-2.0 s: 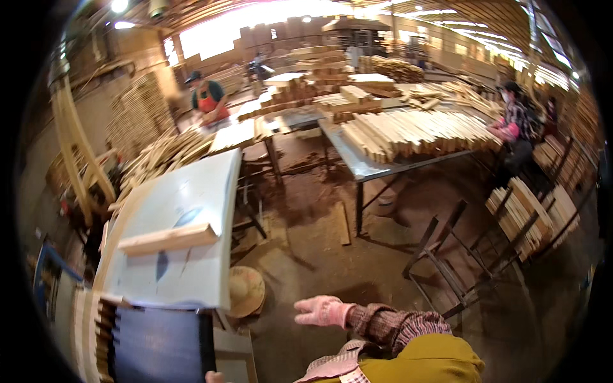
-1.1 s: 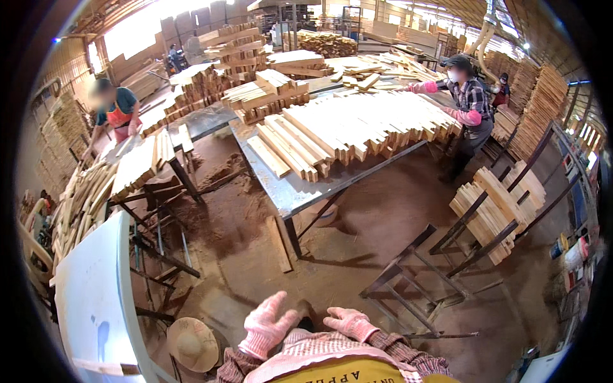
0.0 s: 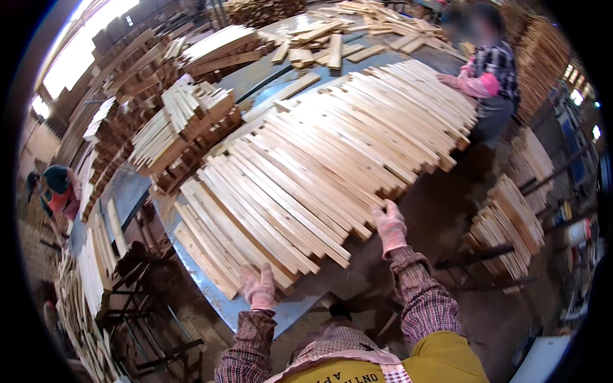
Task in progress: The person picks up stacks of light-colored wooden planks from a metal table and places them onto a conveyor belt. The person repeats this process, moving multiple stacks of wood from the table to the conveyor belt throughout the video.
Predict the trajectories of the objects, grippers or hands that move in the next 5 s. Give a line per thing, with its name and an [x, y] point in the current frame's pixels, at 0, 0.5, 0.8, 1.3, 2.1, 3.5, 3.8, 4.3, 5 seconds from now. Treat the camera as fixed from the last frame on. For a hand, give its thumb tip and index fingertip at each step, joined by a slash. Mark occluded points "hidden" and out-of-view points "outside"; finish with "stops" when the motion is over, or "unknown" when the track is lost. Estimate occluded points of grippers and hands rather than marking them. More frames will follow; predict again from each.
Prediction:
stack of light wooden planks: [283, 196] [280, 188] [264, 199] [255, 196] [200, 307] outside outside outside outside
left hand: [268, 265]/[241, 265] [265, 248]/[248, 245] [225, 253]/[220, 246] [215, 245]/[216, 241] [205, 362]/[194, 340] unknown
right hand: [373, 209]/[385, 202] [375, 198]/[379, 198] [356, 227]/[356, 229] [318, 186]/[317, 181] [227, 301]/[228, 309] outside outside outside outside

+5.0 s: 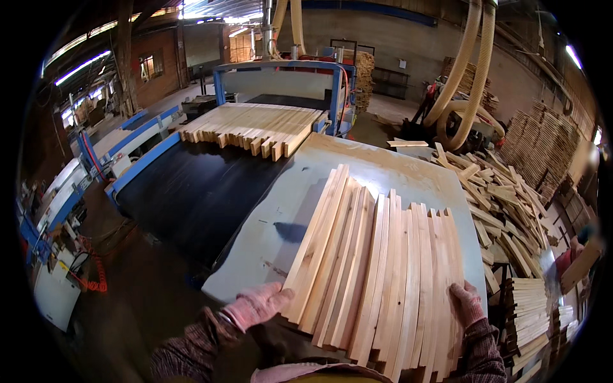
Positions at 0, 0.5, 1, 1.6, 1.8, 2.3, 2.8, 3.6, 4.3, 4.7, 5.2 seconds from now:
stack of light wooden planks: [393, 278] [386, 276] [387, 277] [391, 285] [393, 285] [390, 275] [317, 247] [167, 191] [183, 162] stops
small bunch of wooden planks: [318, 239] [319, 248] [319, 248] [322, 244] [339, 250] [342, 249] [279, 227] [139, 172] hidden hidden hidden
single light wooden plank: [308, 233] [307, 245] [307, 245] [308, 237] [327, 243] [331, 244] [268, 222] [136, 169] hidden hidden hidden
left hand: [290, 295]/[280, 289] outside outside/[396, 352] [306, 287]/[301, 257] [329, 295]/[324, 265] [330, 316]/[308, 284] [255, 282]/[242, 254] [111, 226]/[105, 223] [168, 230]/[172, 223] [259, 340]/[264, 334] outside
right hand: [455, 285]/[451, 283] [456, 286]/[452, 284] [455, 286]/[453, 282] [458, 285]/[457, 272] [461, 285]/[458, 274] [464, 286]/[459, 275] [402, 268]/[403, 255] [183, 181]/[189, 176] [169, 228]/[177, 223] outside unknown

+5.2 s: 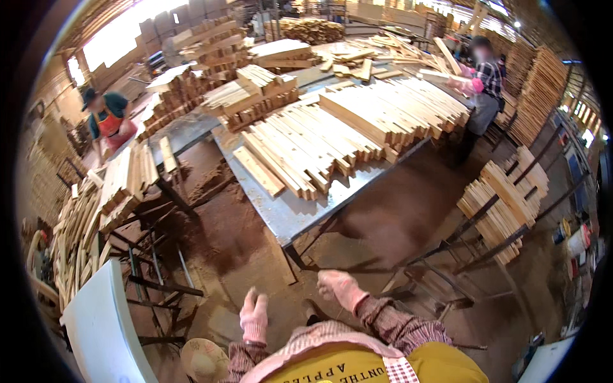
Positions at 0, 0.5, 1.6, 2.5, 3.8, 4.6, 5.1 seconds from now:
stack of knotty light wooden planks: [297, 148] [297, 148] [285, 155] [272, 171] outside hidden hidden
left hand: [262, 298]/[252, 291] [286, 208]/[266, 208] [250, 182]/[247, 179] [245, 193]/[250, 196] unknown
right hand: [321, 277]/[318, 279] [350, 180]/[364, 178] [333, 155]/[336, 154] [324, 154]/[318, 165] [122, 380]/[128, 380] unknown

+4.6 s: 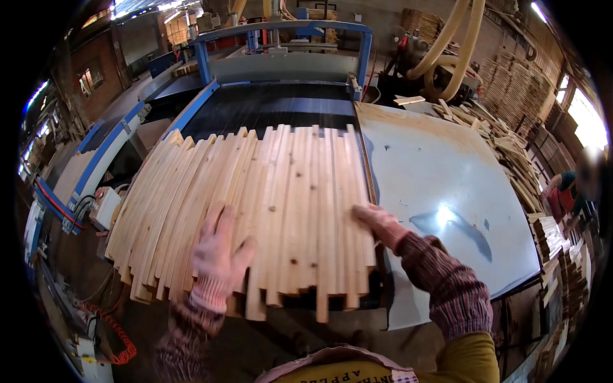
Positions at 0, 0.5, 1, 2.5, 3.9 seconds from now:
stack of knotty light wooden planks: [306, 211] [305, 211] [317, 199] stops
left hand: [253, 245]/[230, 214] [323, 334]/[307, 299] [473, 318]/[476, 289] [535, 227]/[530, 220] [561, 238]/[555, 229]
right hand: [360, 204]/[360, 209] [349, 219]/[353, 217] [430, 277]/[415, 269] [555, 250]/[552, 259] [567, 251]/[558, 251]

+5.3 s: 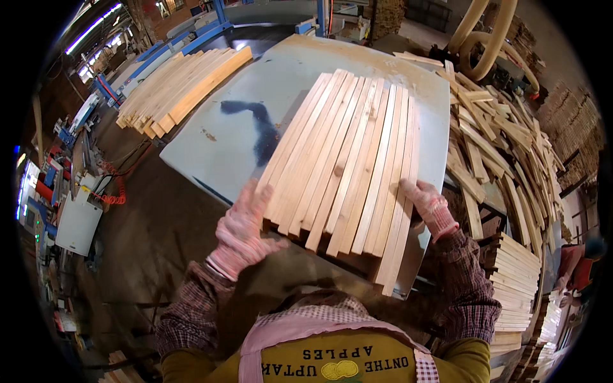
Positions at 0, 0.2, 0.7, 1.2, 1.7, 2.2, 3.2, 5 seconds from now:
stack of pale wooden planks: [343, 163] [351, 160] [353, 149] stops
small bunch of pale wooden planks: [292, 139] [303, 136] [271, 116] [282, 121] [272, 112] [260, 105] [187, 94] [207, 90]
single pale wooden plank: hidden hidden hidden [277, 123] [291, 128] [274, 121] stops
left hand: [287, 240]/[271, 188] [285, 235]/[285, 195] [227, 181]/[233, 156] [229, 189]/[245, 160] [228, 177]/[243, 153] [199, 157]/[206, 140] [156, 152]/[160, 131] [133, 77]/[125, 72]
right hand: [402, 181]/[402, 191] [402, 185]/[406, 193] [356, 150]/[384, 141] [252, 138]/[282, 136] [286, 145]/[314, 131] [234, 109]/[273, 101] [263, 117]/[273, 108] [160, 133]/[182, 139]

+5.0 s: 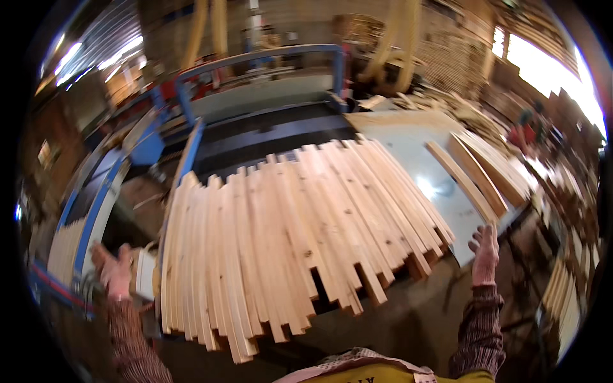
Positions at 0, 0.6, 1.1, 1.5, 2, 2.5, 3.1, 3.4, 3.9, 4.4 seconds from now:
single reddish wooden plank: hidden hidden [416, 189] [435, 192] [470, 195] [472, 201] [473, 205] [473, 205] [469, 199] [455, 187]
left hand: [119, 248]/[91, 242] [152, 298]/[114, 269] outside/[112, 375] [136, 347]/[110, 342] [101, 245]/[86, 252] [93, 258]/[79, 254] [345, 294]/[341, 275] [454, 254]/[439, 229] [472, 223]/[464, 197] [459, 188]/[452, 183]
right hand: [487, 226]/[485, 219] [459, 235]/[457, 234] [443, 214]/[441, 215] [469, 209]/[469, 199] [486, 230]/[489, 226] [492, 240]/[503, 229] [499, 310]/[509, 304] [499, 334]/[505, 332] [486, 251]/[509, 230] [478, 218]/[482, 213]

